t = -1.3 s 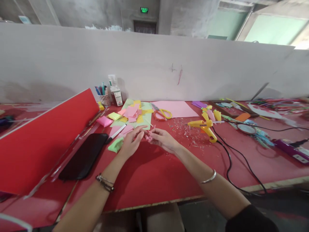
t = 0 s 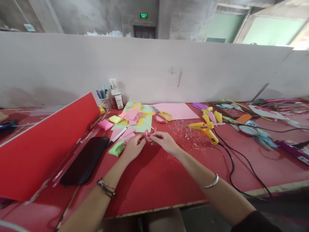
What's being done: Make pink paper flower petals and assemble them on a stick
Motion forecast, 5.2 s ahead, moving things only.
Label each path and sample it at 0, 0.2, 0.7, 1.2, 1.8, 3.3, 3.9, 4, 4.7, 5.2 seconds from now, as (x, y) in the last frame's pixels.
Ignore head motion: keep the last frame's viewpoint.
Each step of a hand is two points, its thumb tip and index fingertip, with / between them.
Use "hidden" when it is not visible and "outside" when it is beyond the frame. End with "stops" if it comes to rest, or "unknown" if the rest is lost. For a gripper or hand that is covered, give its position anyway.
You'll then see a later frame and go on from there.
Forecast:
curled pink paper petals: (148, 136) (148, 136) (148, 134) (149, 136) (154, 133) (148, 137) (150, 137) (150, 137) (162, 129) (165, 128)
left hand: (146, 138)/(150, 139) (147, 137)/(149, 140) (149, 139)/(150, 139) (149, 143)/(150, 139) (144, 135)/(145, 142) (148, 140)/(144, 134) (145, 140)/(148, 131) (144, 140)/(147, 132) (147, 138)/(147, 132) (161, 128)/(158, 124)
right hand: (149, 138)/(148, 139) (149, 139)/(149, 141) (150, 138)/(149, 141) (152, 135)/(152, 137) (159, 130)/(158, 132) (152, 139)/(151, 141) (153, 139)/(152, 141) (153, 139)/(153, 141) (167, 127)/(166, 129) (167, 128)/(166, 129)

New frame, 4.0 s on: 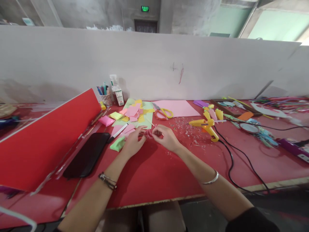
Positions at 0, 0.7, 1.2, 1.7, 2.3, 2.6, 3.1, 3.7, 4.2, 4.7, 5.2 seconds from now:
yellow hot glue gun: (206, 125) (206, 125) (206, 125) (206, 125) (206, 125) (206, 125) (206, 125) (205, 125) (194, 103) (186, 110) (178, 114)
curled pink paper petals: (150, 133) (163, 126) stops
curled pink paper petals: hidden hidden hidden (156, 130) (152, 140) (152, 144) (147, 145) (147, 143) (148, 143) (147, 144) (149, 147)
left hand: (145, 136)/(148, 128) (147, 135)/(148, 129) (161, 124)/(159, 121) (159, 127)/(158, 125) (151, 135)/(156, 136) (155, 144)/(155, 144) (150, 146)/(147, 146) (148, 147)/(149, 136) (144, 148)/(151, 133) (143, 150)/(150, 134) (143, 147)/(150, 144)
right hand: (154, 135)/(153, 137) (167, 124)/(166, 125) (168, 124)/(167, 126) (168, 125)/(166, 127) (167, 126)/(166, 127) (168, 125)/(167, 121) (189, 143)/(193, 147) (205, 132)/(207, 131) (191, 111)/(194, 114) (184, 117)/(186, 120) (178, 122)/(179, 122)

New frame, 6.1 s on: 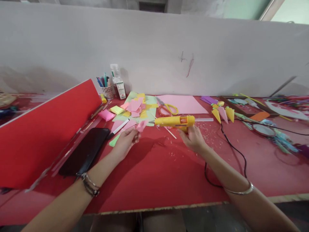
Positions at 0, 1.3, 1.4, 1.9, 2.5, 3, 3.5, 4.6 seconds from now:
yellow hot glue gun: (180, 122) (171, 127) (171, 127) (171, 127) (173, 126) (174, 125) (176, 123) (181, 119)
curled pink paper petals: (141, 126) (148, 136) (147, 136) (147, 136) (147, 135) stops
left hand: (139, 131)/(138, 136) (142, 134)/(137, 141) (141, 134)/(137, 142) (141, 134)/(138, 142) (141, 134)/(136, 142) (140, 134)/(136, 141) (140, 133)/(137, 140) (139, 132)/(139, 139)
right hand: (180, 129)/(179, 129) (172, 138)/(173, 132) (173, 138)/(173, 133) (174, 138)/(175, 133) (176, 137)/(177, 133) (176, 136)/(179, 133) (178, 134)/(180, 131) (181, 130)/(183, 125)

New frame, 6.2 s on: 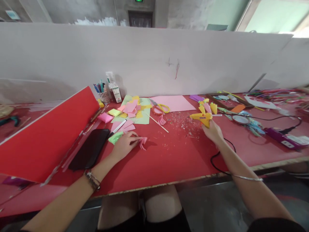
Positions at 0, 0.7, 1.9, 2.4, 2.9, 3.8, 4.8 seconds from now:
yellow hot glue gun: (203, 118) (176, 132) (172, 136) (173, 135) (178, 129) (204, 120) (204, 120)
curled pink paper petals: (143, 142) (144, 142) (144, 144) (144, 144) (144, 144) (142, 135) (145, 131)
left hand: (138, 140)/(142, 140) (137, 144)/(134, 150) (136, 143)/(134, 149) (137, 143)/(134, 149) (137, 142)/(136, 148) (136, 134)/(137, 136) (140, 128)/(143, 129)
right hand: (203, 125)/(202, 123) (169, 139)/(175, 137) (173, 143)/(173, 144) (173, 143)/(173, 140) (175, 137)/(179, 133) (208, 129)/(215, 132) (164, 119)/(163, 121)

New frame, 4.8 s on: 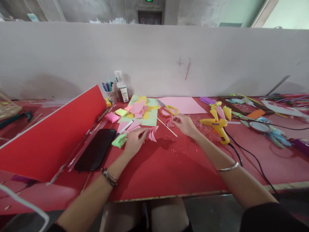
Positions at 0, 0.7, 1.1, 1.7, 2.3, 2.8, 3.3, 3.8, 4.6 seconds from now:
curled pink paper petals: (169, 122) (168, 123) (167, 123) (157, 139) (158, 140) (158, 139) (157, 139) (159, 143) (158, 143)
curled pink paper petals: (153, 134) (152, 133) (151, 133) (153, 137) (153, 139) (154, 137) (154, 138) (155, 142) (154, 143)
left hand: (147, 131)/(150, 132) (148, 133)/(147, 134) (146, 133)/(146, 134) (148, 135)/(149, 137) (148, 136)/(151, 138) (149, 131)/(152, 135) (150, 133)/(150, 136) (151, 136)/(151, 137) (153, 137)/(153, 140)
right hand: (173, 122)/(171, 124) (170, 124)/(170, 124) (170, 125)/(169, 126) (160, 139)/(159, 141) (160, 137)/(160, 138) (161, 137)/(160, 139) (160, 138)/(160, 139) (160, 140)/(160, 141) (160, 141)/(159, 142)

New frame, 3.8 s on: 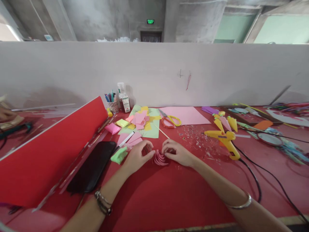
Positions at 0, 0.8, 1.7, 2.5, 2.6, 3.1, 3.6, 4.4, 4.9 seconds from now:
left hand: (154, 151)/(153, 152) (156, 153)/(156, 156) (153, 156)/(153, 158) (155, 157)/(155, 160) (155, 157)/(154, 160) (155, 157)/(154, 161) (156, 157)/(154, 161) (154, 153)/(151, 158) (154, 155)/(153, 158)

